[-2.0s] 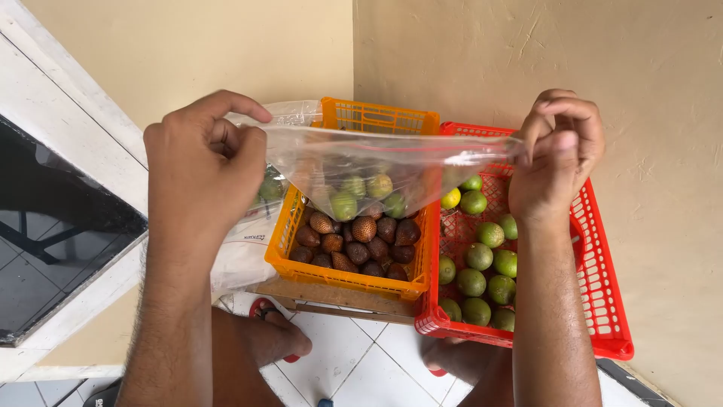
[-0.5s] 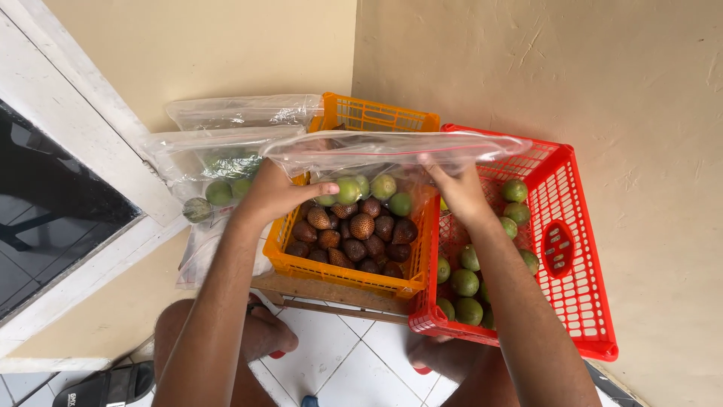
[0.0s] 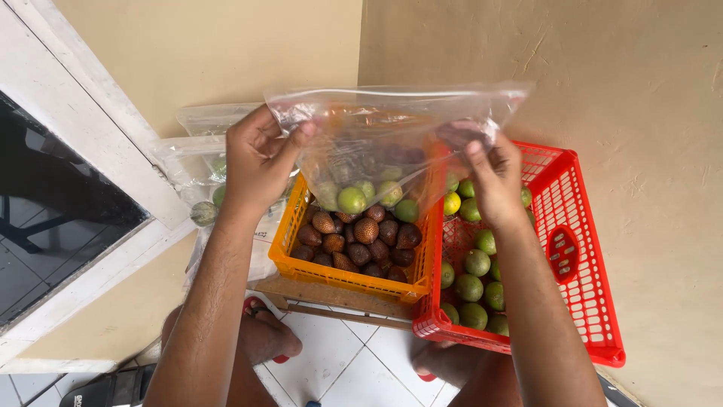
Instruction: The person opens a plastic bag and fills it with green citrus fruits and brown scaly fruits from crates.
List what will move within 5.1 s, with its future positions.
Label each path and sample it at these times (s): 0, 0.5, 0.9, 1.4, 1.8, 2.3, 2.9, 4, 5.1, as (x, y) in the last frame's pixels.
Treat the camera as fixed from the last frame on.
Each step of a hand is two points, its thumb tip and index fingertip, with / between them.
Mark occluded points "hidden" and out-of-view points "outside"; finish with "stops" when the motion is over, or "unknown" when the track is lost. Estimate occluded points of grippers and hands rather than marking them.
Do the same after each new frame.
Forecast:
clear zip bag of green citrus: (382, 153) (396, 147) (391, 146) (381, 141) (372, 152) (381, 155) (382, 156) (375, 158) (374, 161)
left hand: (311, 127)/(311, 118) (285, 85)/(287, 86) (300, 106)/(299, 100) (296, 103)/(297, 105) (288, 103)/(291, 115) (293, 106)/(293, 118) (294, 108)/(296, 115) (320, 113)/(323, 115) (335, 113)/(333, 115)
right hand: (467, 138)/(453, 119) (546, 106)/(531, 119) (548, 106)/(540, 115) (474, 95)/(497, 73) (297, 103)/(298, 97) (306, 109)/(312, 105) (305, 106)/(315, 107) (332, 119)/(347, 113) (350, 118)/(350, 114)

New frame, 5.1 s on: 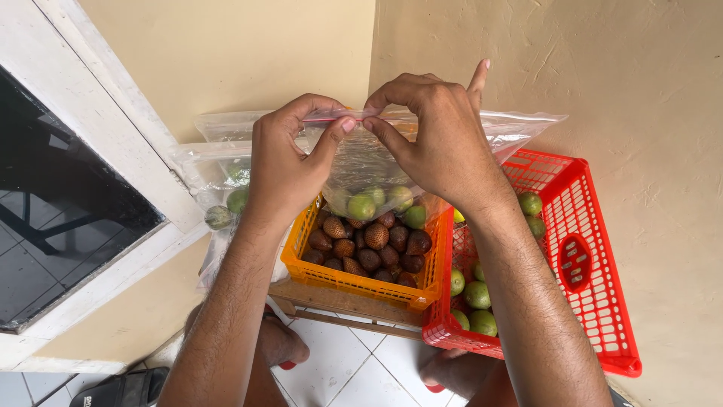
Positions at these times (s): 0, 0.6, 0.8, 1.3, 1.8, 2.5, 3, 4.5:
clear zip bag of green citrus: (390, 164) (392, 166) (392, 166) (394, 167) (391, 168) (395, 174) (396, 178) (403, 183)
left hand: (353, 118)/(351, 120) (340, 118)/(340, 119) (337, 122)/(341, 125) (352, 125)/(352, 123) (357, 127)/(353, 124) (395, 139)/(389, 127) (384, 129)/(385, 138) (420, 133)/(424, 146)
right hand: (368, 122)/(368, 119) (375, 121)/(373, 116) (369, 121)/(367, 123) (367, 124)/(371, 120) (386, 124)/(390, 124) (401, 128)/(400, 136) (409, 141)/(417, 128) (450, 152)/(459, 132)

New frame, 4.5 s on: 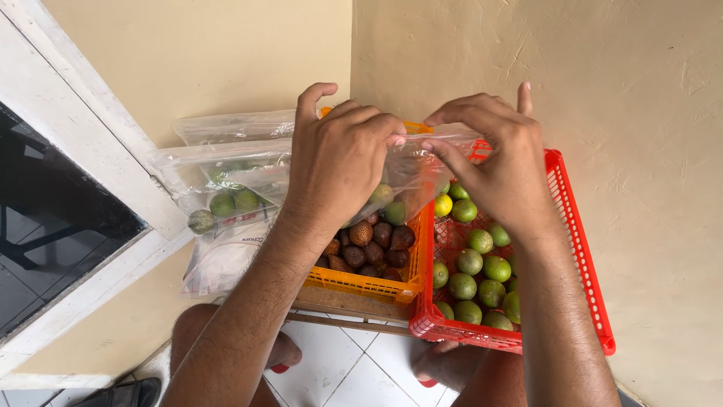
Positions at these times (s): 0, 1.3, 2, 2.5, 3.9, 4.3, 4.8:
clear zip bag of green citrus: (378, 177) (375, 173) (365, 176) (362, 173) (361, 170) (349, 165) (364, 163)
left hand: (392, 128)/(396, 141) (326, 145)/(325, 141) (288, 143)/(288, 135) (273, 130)/(269, 125) (267, 128)/(263, 124) (246, 114)/(238, 111) (239, 108)/(230, 105)
right hand: (421, 146)/(429, 126) (464, 129)/(469, 133) (296, 145)/(301, 132) (345, 143)/(351, 132) (273, 134)/(288, 125) (436, 137)/(446, 136) (493, 142)/(537, 158)

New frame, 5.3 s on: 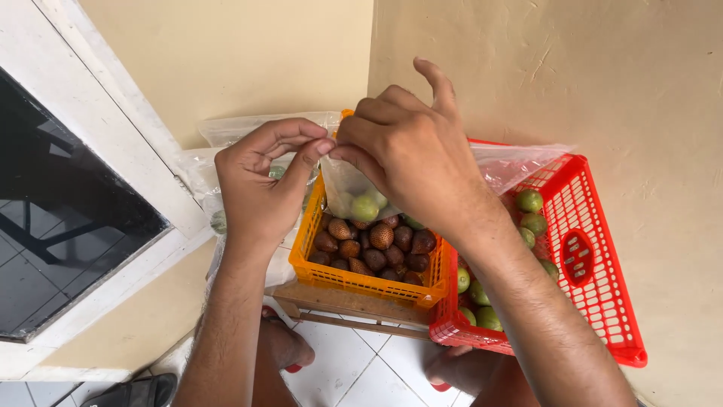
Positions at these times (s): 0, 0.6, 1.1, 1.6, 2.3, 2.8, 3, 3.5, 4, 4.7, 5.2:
clear zip bag of green citrus: (407, 179) (391, 172) (411, 177) (411, 173) (406, 183) (410, 183) (409, 185) (401, 189) (399, 190) (396, 200) (392, 199)
left hand: (327, 139)/(322, 138) (284, 120)/(273, 117) (322, 147)/(295, 134) (313, 145)/(305, 151) (320, 143)/(322, 146) (314, 152)/(331, 141) (338, 183)/(339, 146) (320, 154)/(325, 175) (342, 194)/(332, 163) (322, 166)/(326, 172) (324, 182)/(326, 184)
right hand: (331, 144)/(351, 141) (518, 153)/(531, 156) (544, 134)/(559, 130) (547, 146)/(543, 155) (510, 164)/(514, 158) (519, 163)/(511, 164) (511, 170)/(507, 152) (498, 167)/(488, 156) (473, 190)/(477, 166) (483, 188)/(467, 186) (457, 194)/(457, 186)

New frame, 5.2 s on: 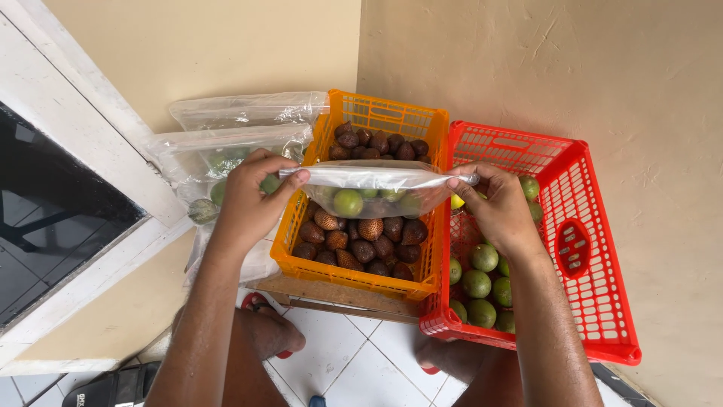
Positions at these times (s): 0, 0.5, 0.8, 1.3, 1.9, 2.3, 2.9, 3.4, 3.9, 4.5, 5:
clear zip bag of green citrus: (376, 189) (378, 191) (379, 193) (370, 200) (380, 200) (407, 199) (396, 183) (398, 181) (397, 175) (398, 162) (522, 99)
yellow citrus fruit: (456, 200) (456, 200) (456, 200) (456, 200) (456, 200) (456, 200) (456, 200) (456, 200) (457, 199) (464, 238) (464, 238)
green citrus fruit: (479, 203) (479, 203) (479, 203) (479, 203) (479, 203) (479, 203) (479, 203) (479, 203) (485, 222) (493, 246) hidden
left hand: (301, 170)/(304, 172) (304, 160)/(307, 174) (307, 166)/(311, 185) (304, 177)/(301, 206) (323, 187)/(306, 165) (387, 218)/(380, 156) (365, 176)/(355, 173) (367, 171)/(357, 174) (367, 160)/(355, 163) (377, 129)/(368, 137) (569, 55)/(573, 48)
right hand: (447, 183)/(447, 174) (449, 175)/(445, 189) (447, 185)/(446, 180) (369, 202)/(378, 188) (350, 215)/(360, 201) (382, 210)/(388, 159) (503, 188)/(515, 173) (497, 228)/(502, 226) (444, 218)/(453, 174) (464, 203)/(468, 207) (456, 225)/(461, 212)

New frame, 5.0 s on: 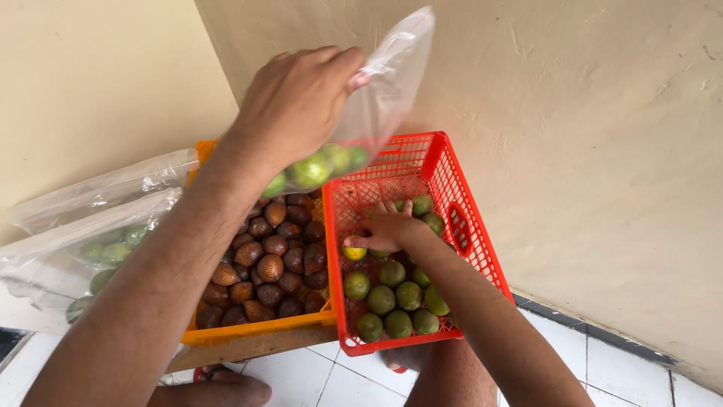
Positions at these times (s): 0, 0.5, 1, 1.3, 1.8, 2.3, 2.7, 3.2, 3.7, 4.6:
clear zip bag of green citrus: (350, 119) (409, 150) (399, 164) (393, 158) (393, 163) (396, 162) (400, 161) (397, 167) (394, 177) (394, 177)
left hand: (352, 83)/(356, 74) (384, 120)/(388, 113) (376, 151)/(367, 148) (371, 144)/(361, 143) (368, 147)/(359, 141) (372, 151)/(363, 141) (376, 153)/(368, 141) (366, 169)/(365, 137) (294, 266)/(291, 242) (240, 296)/(244, 293)
right hand: (343, 243)/(356, 224) (342, 240)/(366, 233) (346, 231)/(359, 220) (370, 212)/(371, 210) (418, 218)/(416, 218) (421, 236)/(404, 210) (436, 256)/(425, 232) (427, 223)/(416, 205) (413, 224)/(411, 217) (324, 248)/(326, 241)

